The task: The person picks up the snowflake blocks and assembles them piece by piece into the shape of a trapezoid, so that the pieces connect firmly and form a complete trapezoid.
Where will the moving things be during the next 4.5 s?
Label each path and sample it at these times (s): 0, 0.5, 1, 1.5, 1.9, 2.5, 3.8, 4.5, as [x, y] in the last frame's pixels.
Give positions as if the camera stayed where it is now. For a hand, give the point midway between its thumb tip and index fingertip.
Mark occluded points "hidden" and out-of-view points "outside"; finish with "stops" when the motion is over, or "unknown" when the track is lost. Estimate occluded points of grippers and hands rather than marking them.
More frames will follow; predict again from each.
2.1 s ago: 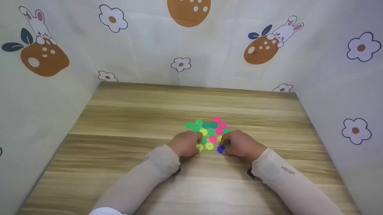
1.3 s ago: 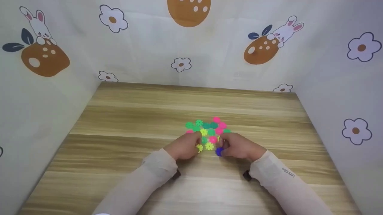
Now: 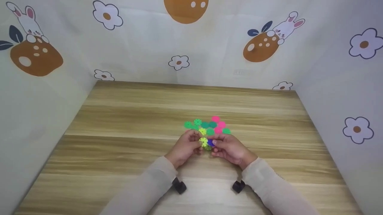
green snowflake block: [226, 144] [226, 144] [226, 144] [226, 144] [226, 144] [226, 144] [218, 141] [215, 142]
right hand: [207, 142] [206, 142] [207, 143] [207, 145] [205, 144] [223, 139] [217, 140] [214, 142]

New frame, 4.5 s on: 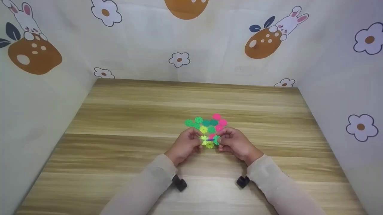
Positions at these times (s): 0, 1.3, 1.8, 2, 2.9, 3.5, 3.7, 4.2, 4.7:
yellow snowflake block: [204, 140] [196, 138] stops
green snowflake block: [217, 140] [208, 141] stops
green snowflake block: [228, 129] [228, 129] [227, 129] [227, 129] [225, 134] [216, 138] stops
right hand: [215, 140] [210, 138] [226, 129] [226, 131] [224, 134] [215, 138] stops

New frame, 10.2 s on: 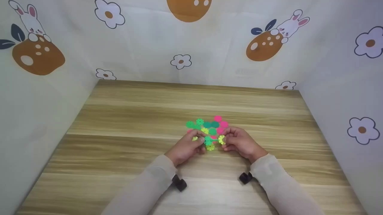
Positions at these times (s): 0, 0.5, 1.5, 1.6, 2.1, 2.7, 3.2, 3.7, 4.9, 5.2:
yellow snowflake block: [194, 139] [196, 140] [195, 153] [195, 154] [193, 154] stops
yellow snowflake block: [221, 140] [220, 141] [212, 134] [212, 134] [208, 132] [208, 132] [208, 133] stops
pink snowflake block: [224, 124] [224, 124] [224, 124] [224, 124] [224, 125] [227, 130] [226, 132] [220, 132] [216, 135] [216, 135]
right hand: [221, 140] [220, 141] [211, 134] [212, 132] [224, 127] [224, 132] [224, 134] [217, 132] stops

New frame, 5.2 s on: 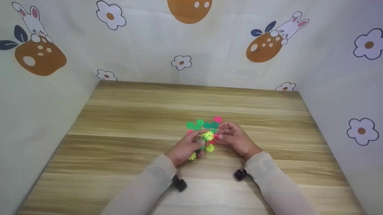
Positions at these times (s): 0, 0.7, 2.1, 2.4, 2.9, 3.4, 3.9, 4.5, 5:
pink snowflake block: [218, 119] [218, 119] [218, 119] [218, 119] [218, 119] [218, 119] [217, 119] [223, 129] [225, 133]
right hand: [215, 135] [219, 136] [221, 133] [221, 133] [218, 135] [219, 129] [219, 125] [224, 128] [222, 135]

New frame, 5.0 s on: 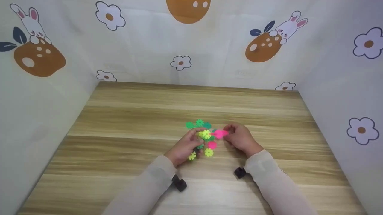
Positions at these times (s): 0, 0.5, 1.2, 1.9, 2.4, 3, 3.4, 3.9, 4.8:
yellow snowflake block: [206, 134] [206, 133] [204, 132] [204, 133] [204, 133] [203, 133] [200, 135] stops
pink snowflake block: [212, 134] [212, 133] [210, 131] [211, 131] [211, 133] [209, 133] [206, 134] [203, 133] [203, 133]
pink snowflake block: [218, 134] [218, 133] [216, 131] [217, 131] [217, 132] [215, 132] [212, 133] [209, 132] [208, 132]
pink snowflake block: [225, 133] [225, 133] [224, 130] [224, 130] [224, 132] [221, 131] [218, 132] [215, 130] [215, 131]

